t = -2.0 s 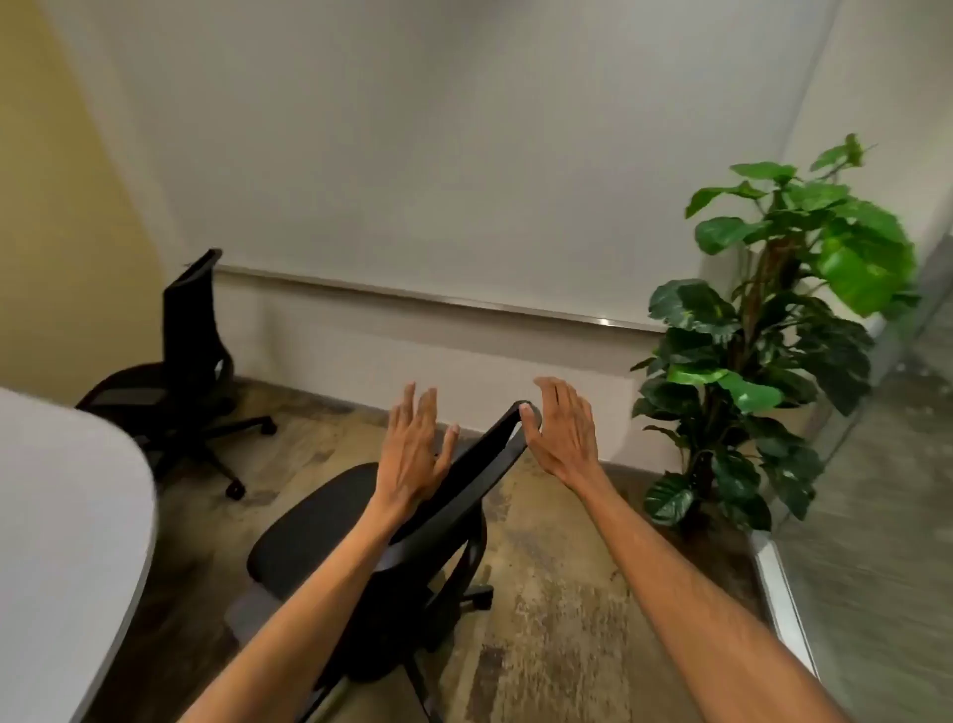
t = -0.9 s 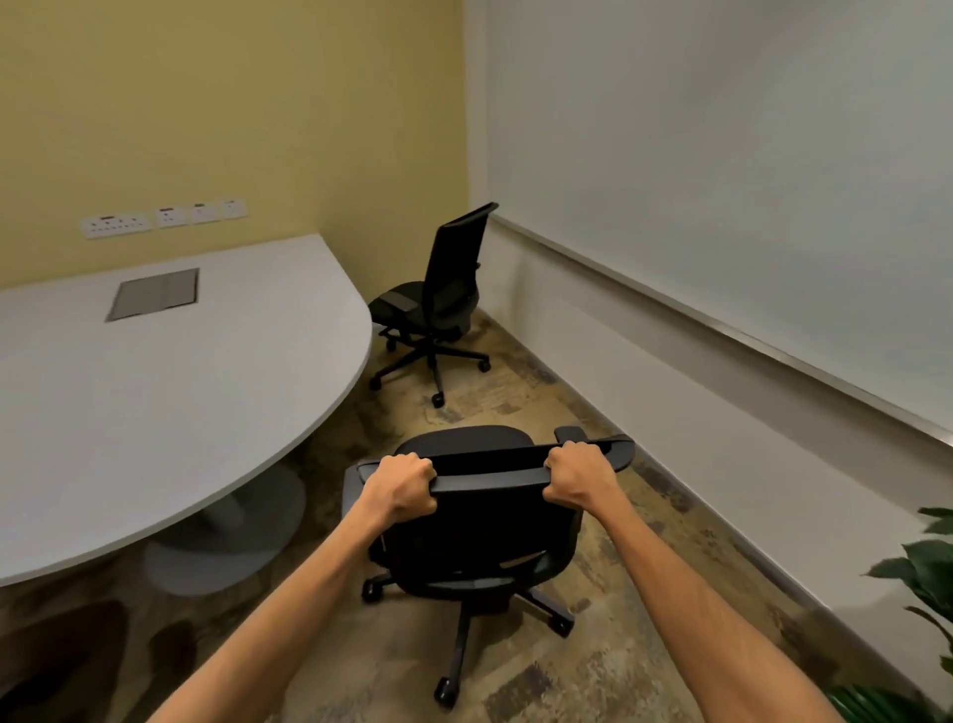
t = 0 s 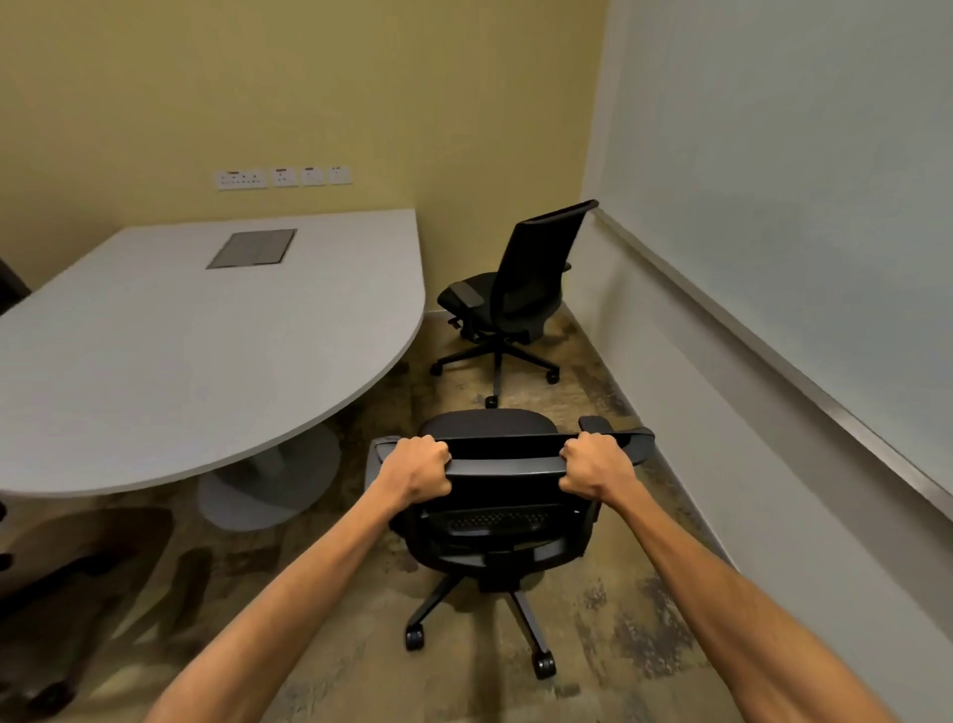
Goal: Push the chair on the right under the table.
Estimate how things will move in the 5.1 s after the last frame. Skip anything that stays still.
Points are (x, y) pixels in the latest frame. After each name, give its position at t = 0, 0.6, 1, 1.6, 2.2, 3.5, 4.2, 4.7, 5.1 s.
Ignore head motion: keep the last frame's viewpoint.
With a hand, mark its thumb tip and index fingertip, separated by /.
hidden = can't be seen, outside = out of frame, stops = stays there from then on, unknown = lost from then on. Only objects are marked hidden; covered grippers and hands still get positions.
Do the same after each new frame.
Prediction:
black office chair: (499, 514) (537, 451) (532, 410) (517, 363) (486, 346) (420, 337) (423, 308) stops
left hand: (436, 478)/(429, 477) (508, 430)/(499, 436) (522, 382)/(516, 388) (526, 331)/(524, 334) (487, 312)/(482, 316) (418, 294)/(416, 293) (501, 192)/(475, 190) (552, 194)/(531, 192) (555, 208)/(535, 210)
right hand: (571, 476)/(581, 472) (597, 396)/(605, 390) (586, 346)/(590, 345) (551, 294)/(546, 293) (511, 274)/(512, 273) (440, 262)/(440, 261) (519, 185)/(516, 174) (579, 196)/(576, 183) (576, 208)/(566, 197)

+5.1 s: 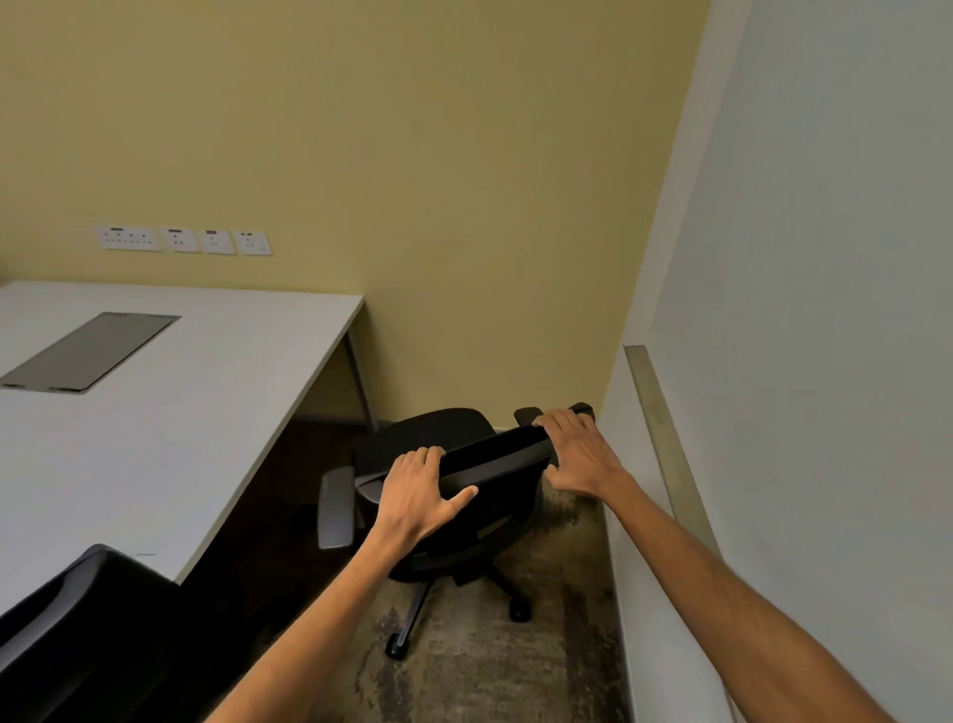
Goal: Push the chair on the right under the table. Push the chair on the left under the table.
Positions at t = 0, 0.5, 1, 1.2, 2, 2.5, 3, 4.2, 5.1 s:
black office chair: (469, 499) (457, 493) (442, 487) (422, 473) (376, 418) (364, 376) (352, 347) (371, 287) hidden
left hand: (475, 483)/(441, 458) (436, 488)/(419, 490) (407, 482)/(396, 488) (389, 459)/(379, 466) (351, 395)/(344, 401) (341, 356)/(334, 365) (337, 332)/(330, 342) (327, 375)/(293, 400) outside
right hand: (550, 470)/(538, 426) (534, 457)/(543, 457) (506, 442)/(510, 442) (479, 419)/(483, 420) (415, 354)/(415, 354) (384, 319)/(386, 319) (363, 303)/(357, 306) (293, 335)/(250, 332) outside

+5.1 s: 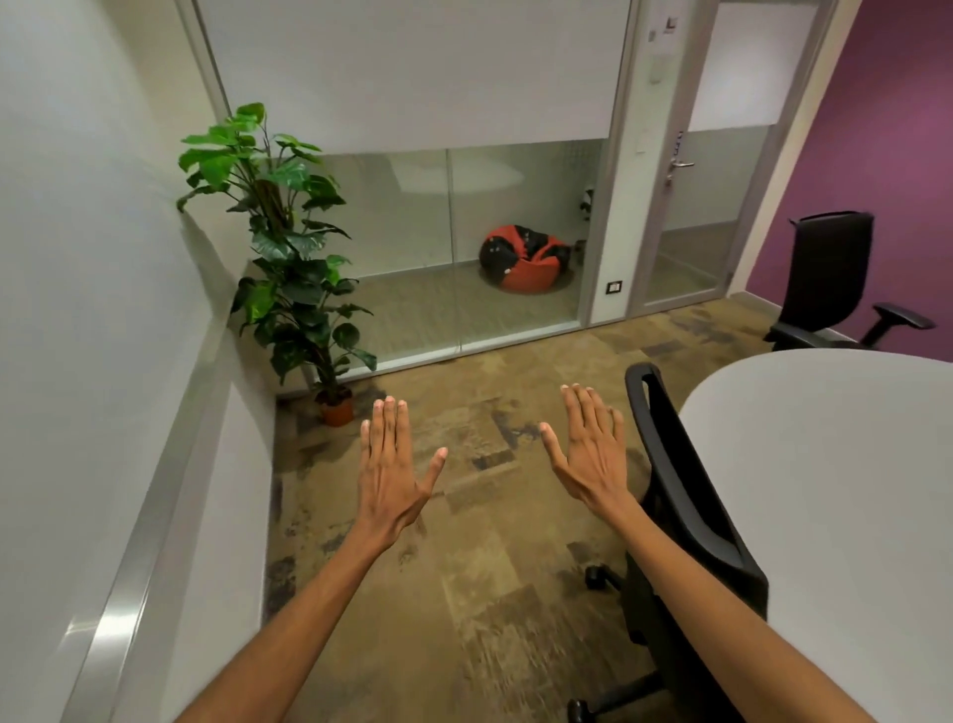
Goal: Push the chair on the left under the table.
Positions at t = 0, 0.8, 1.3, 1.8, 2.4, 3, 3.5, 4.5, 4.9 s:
left hand: (440, 452)/(399, 406) (471, 278)/(452, 259) (496, 233)/(485, 219) (550, 209)/(543, 199) (604, 192)/(602, 186) (667, 186)/(667, 179) (741, 177)/(746, 171) (823, 214)/(830, 214) (841, 217)/(847, 213)
right hand: (548, 426)/(569, 391) (547, 277)/(565, 261) (559, 235)/(576, 227) (604, 215)/(621, 210) (647, 203)/(665, 200) (711, 190)/(730, 187) (780, 187)/(801, 185) (812, 216)/(795, 218) (818, 221)/(804, 220)

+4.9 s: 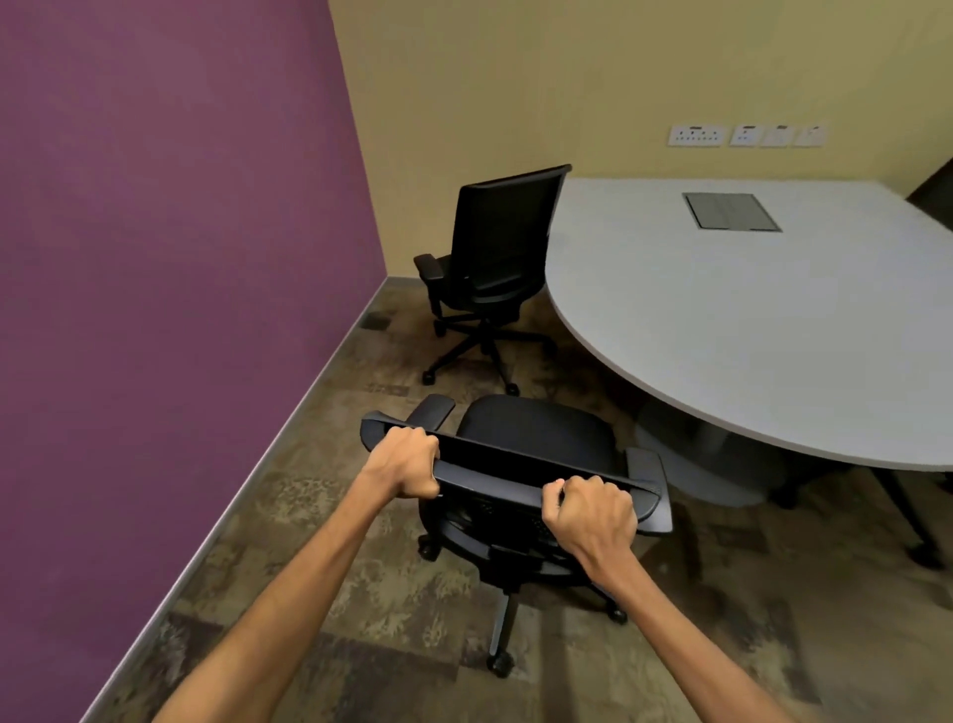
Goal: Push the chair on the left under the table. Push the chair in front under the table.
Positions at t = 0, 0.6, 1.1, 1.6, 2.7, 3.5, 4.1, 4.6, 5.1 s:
black office chair: (514, 499) (491, 449) (482, 420) (511, 396) (533, 369) (556, 349) (573, 344) (549, 300) (549, 300)
left hand: (418, 482)/(415, 465) (385, 378)/(381, 364) (377, 328)/(380, 322) (426, 286)/(440, 289) (479, 258)/(479, 257) (508, 241)/(511, 242) (523, 244)/(521, 244) (513, 222)/(522, 205) (472, 166)/(463, 149)
right hand: (561, 486)/(577, 523) (488, 394)/(488, 419) (443, 358)/(439, 384) (468, 319)/(459, 336) (517, 282)/(504, 294) (545, 263)/(535, 274) (571, 263)/(561, 269) (560, 237)/(566, 244) (523, 173)/(531, 166)

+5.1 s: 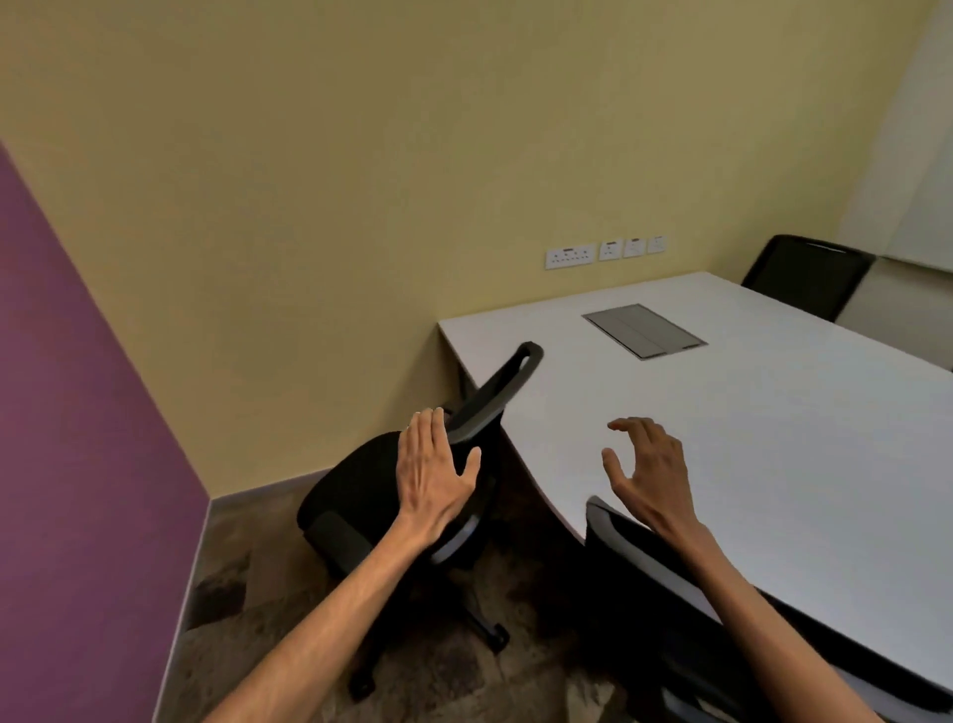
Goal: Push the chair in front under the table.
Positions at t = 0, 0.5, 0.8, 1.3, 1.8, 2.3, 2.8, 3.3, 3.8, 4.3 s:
black office chair: (410, 499) (410, 499) (425, 493) (420, 503) (406, 507) (413, 487) (423, 468) (426, 456) (445, 447) (462, 437)
left hand: (476, 447)/(433, 411) (428, 410)/(386, 389) (480, 420)/(463, 410) (448, 431)/(432, 436) (386, 442)/(361, 449) (329, 422)/(314, 419) (328, 387)/(326, 387) (324, 358)/(322, 355) (349, 339)/(355, 339) (388, 326)/(400, 324)
right hand: (609, 453)/(610, 431) (527, 395)/(521, 375) (514, 407)/(501, 385) (492, 404)/(492, 403) (460, 408)/(470, 412) (422, 414)/(429, 415) (404, 394)/(410, 397) (378, 378)/(380, 380) (384, 363)/(381, 362) (407, 344)/(401, 343)

